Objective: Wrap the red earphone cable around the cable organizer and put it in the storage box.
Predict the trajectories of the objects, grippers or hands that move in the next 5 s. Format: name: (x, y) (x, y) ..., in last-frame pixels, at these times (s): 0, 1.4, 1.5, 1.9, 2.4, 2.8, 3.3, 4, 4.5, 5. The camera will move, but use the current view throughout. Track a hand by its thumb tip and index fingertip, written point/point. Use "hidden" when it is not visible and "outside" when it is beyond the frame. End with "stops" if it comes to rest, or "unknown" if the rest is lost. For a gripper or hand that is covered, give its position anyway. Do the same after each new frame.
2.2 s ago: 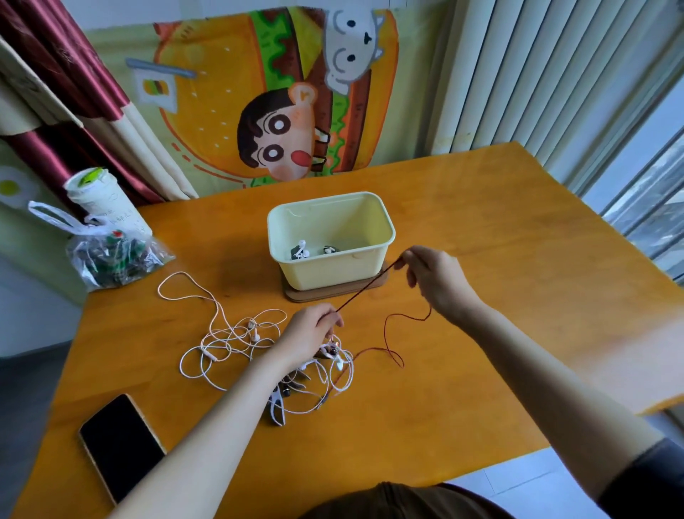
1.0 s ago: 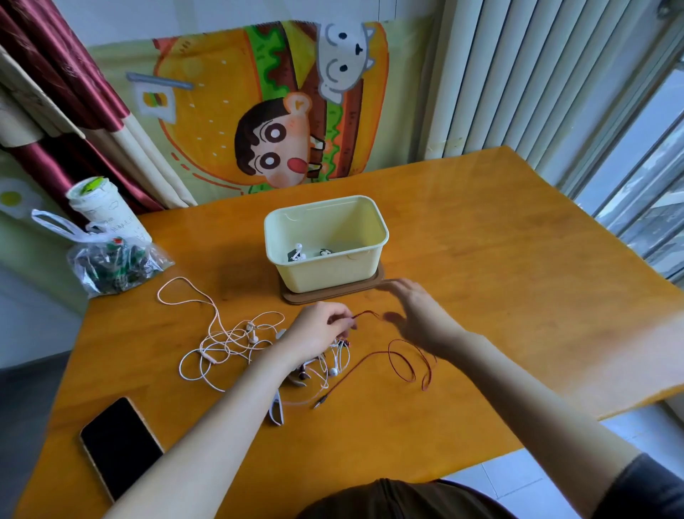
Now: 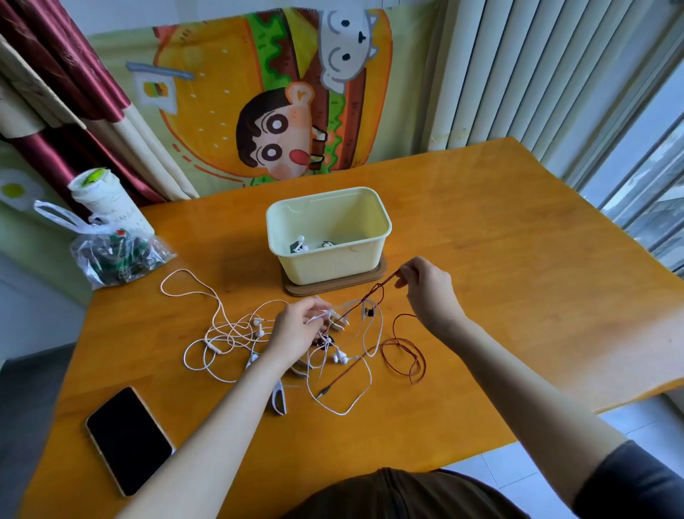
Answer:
red earphone cable: (387, 326) (389, 344) (390, 345) (391, 348) (390, 347) (388, 329) (389, 358) (387, 346) (382, 346) (385, 354)
white earphones: (340, 358) (350, 369) (353, 370) (352, 372) (347, 369) (344, 374) (344, 371) (346, 371) (340, 372) (326, 386)
left hand: (320, 317)/(332, 309) (316, 338)/(342, 303) (338, 316)/(355, 284) (355, 298)/(358, 305) (348, 297)/(359, 306) (350, 327)/(357, 335) (350, 310)/(357, 322) (342, 341)/(347, 320) (334, 332)/(329, 335) (335, 331)/(339, 295)
right hand: (406, 262)/(399, 273) (374, 293)/(373, 307) (370, 296)/(369, 310) (372, 296)/(371, 313) (370, 295)/(367, 311) (404, 255)/(394, 268) (348, 324)/(340, 302) (381, 290)/(374, 302) (365, 289)/(359, 300) (358, 301)/(355, 318)

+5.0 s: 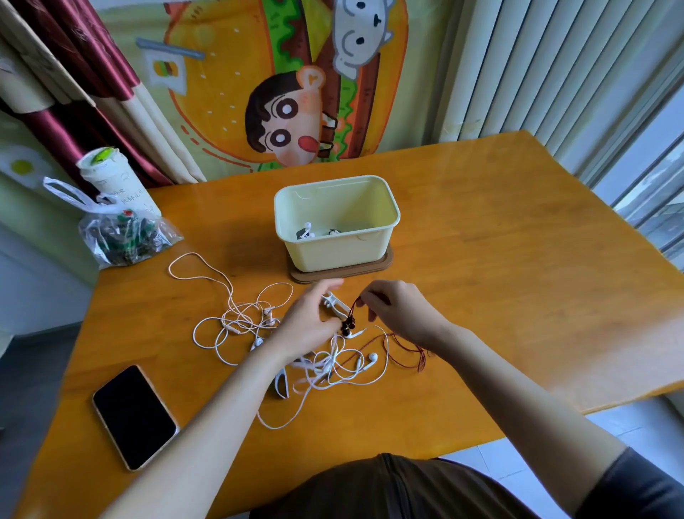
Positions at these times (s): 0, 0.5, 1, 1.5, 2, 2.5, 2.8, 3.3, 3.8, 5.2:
red earphone cable: (390, 342) (387, 331) (396, 358) (373, 308) (371, 313) (329, 279) (317, 315) (412, 354) (409, 362) (405, 361)
left hand: (340, 318)/(346, 282) (270, 323)/(282, 327) (343, 307)/(355, 291) (251, 329)/(252, 323) (314, 297)/(324, 302) (264, 309)/(277, 312) (308, 296)/(321, 303) (351, 314)/(354, 315) (329, 318)/(337, 329) (340, 316)/(345, 320)
right hand: (365, 289)/(361, 305) (405, 298)/(411, 314) (338, 298)/(345, 312) (410, 272)/(417, 284) (368, 290)/(372, 297) (421, 218)/(433, 227) (403, 235)/(414, 241) (367, 307)/(366, 316) (369, 318)/(359, 286) (363, 310)/(360, 320)

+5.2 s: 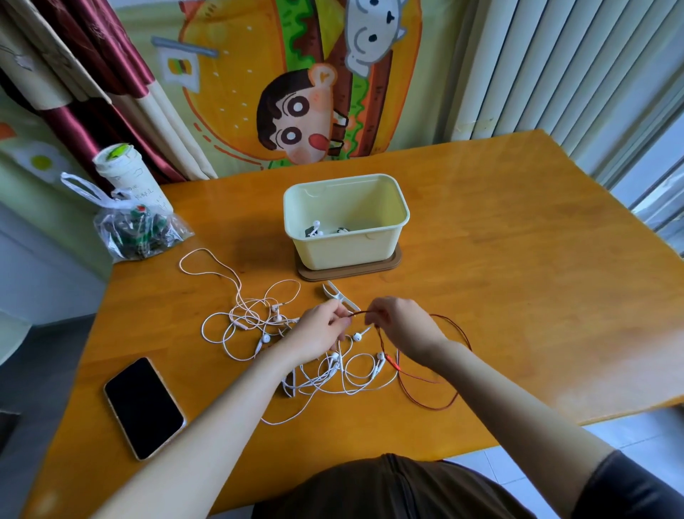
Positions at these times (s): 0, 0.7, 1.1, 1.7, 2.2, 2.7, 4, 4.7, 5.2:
red earphone cable: (411, 362) (421, 372) (428, 364) (425, 365) (427, 369) (417, 363) (415, 367) stops
black cable organizer: (322, 323) (322, 323) (322, 323) (330, 316) (329, 319) (360, 320) (363, 290) stops
left hand: (347, 316)/(352, 319) (340, 334)/(348, 346) (363, 327)/(363, 341) (325, 332)/(316, 319) (335, 343)/(324, 333) (369, 331)/(363, 330) (361, 288)/(372, 292) (354, 290)/(356, 289) (359, 298)/(365, 289)
right hand: (369, 309)/(367, 320) (417, 343)/(411, 313) (360, 332)/(357, 335) (388, 318)/(391, 328) (389, 351)/(400, 356) (364, 277)/(360, 283) (375, 286)/(374, 289) (372, 290)/(366, 285) (371, 293)/(365, 291)

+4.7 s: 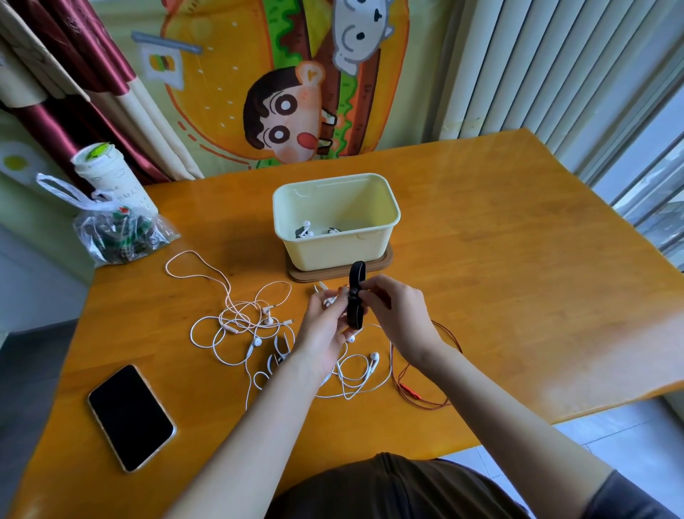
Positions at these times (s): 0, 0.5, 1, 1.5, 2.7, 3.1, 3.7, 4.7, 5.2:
black cable organizer: (356, 294) (359, 298) (356, 304) (351, 281) (338, 279) (331, 287) (335, 295) (339, 277) (331, 276)
left hand: (347, 291)/(349, 290) (352, 299)/(358, 289) (347, 300)/(356, 292) (345, 284)/(353, 276) (332, 281)/(339, 272) (326, 289)/(332, 282) (326, 292)/(329, 284) (330, 282)/(336, 270) (322, 279)/(334, 272)
right hand: (365, 291)/(359, 285) (364, 294)/(358, 292) (371, 282)/(372, 282) (362, 288)/(363, 297) (349, 299)/(346, 312) (343, 309)/(342, 321) (342, 306)/(340, 321) (356, 284)/(351, 296) (345, 305)/(340, 317)

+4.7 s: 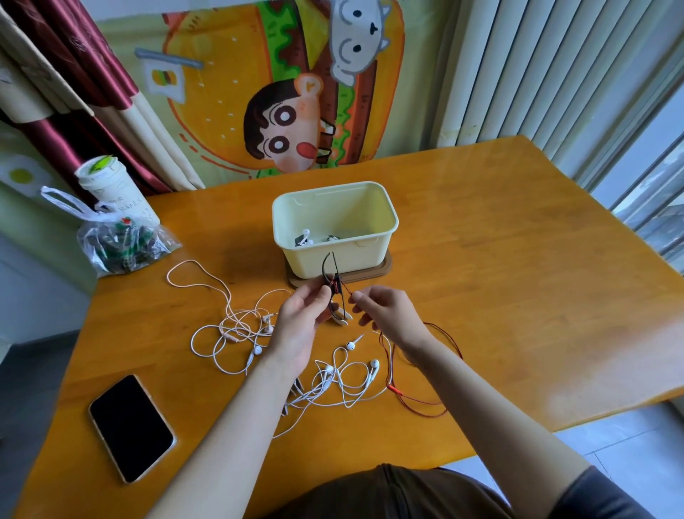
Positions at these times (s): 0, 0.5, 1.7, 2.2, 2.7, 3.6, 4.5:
red earphone cable: (406, 366) (409, 369) (400, 361) (408, 363) (410, 367) (387, 349) (399, 355)
black cable organizer: (336, 285) (328, 283) (343, 308) (319, 280) (325, 297) (335, 270) (341, 298)
left hand: (328, 289)/(334, 278) (320, 287)/(332, 279) (337, 305)/(348, 288) (313, 283)/(321, 271) (318, 299)/(312, 282) (329, 277)/(333, 261) (331, 300)/(330, 279)
right hand: (354, 291)/(349, 304) (344, 312)/(339, 324) (359, 276)/(364, 283) (336, 306)/(333, 323) (335, 318)/(329, 323) (346, 301)/(344, 314) (358, 290)/(351, 287)

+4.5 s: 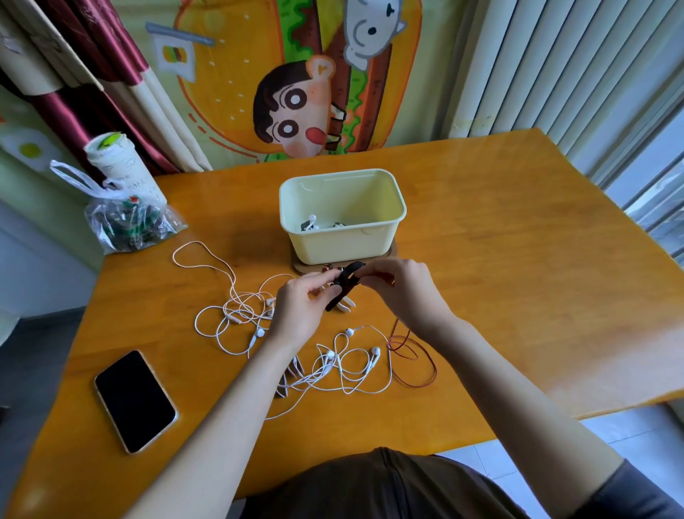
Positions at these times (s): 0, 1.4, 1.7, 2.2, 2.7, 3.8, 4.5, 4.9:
red earphone cable: (401, 342) (368, 316) (368, 320) (361, 302) (344, 302) (359, 295) (341, 300) (368, 305)
black cable organizer: (345, 284) (332, 263) (328, 267) (345, 265) (326, 274) (347, 275) (331, 280) (344, 297)
left hand: (335, 285)/(335, 264) (325, 269)/(337, 253) (321, 270)/(337, 260) (338, 269)/(333, 253) (320, 276)/(317, 270) (342, 282)/(353, 268) (328, 283)/(323, 267) (337, 298)/(342, 276)
right hand: (363, 275)/(356, 272) (343, 288)/(337, 300) (342, 301)/(335, 310) (348, 303)/(336, 316) (348, 310)/(336, 324) (361, 291)/(352, 304) (343, 300)/(336, 318) (365, 270)/(358, 281)

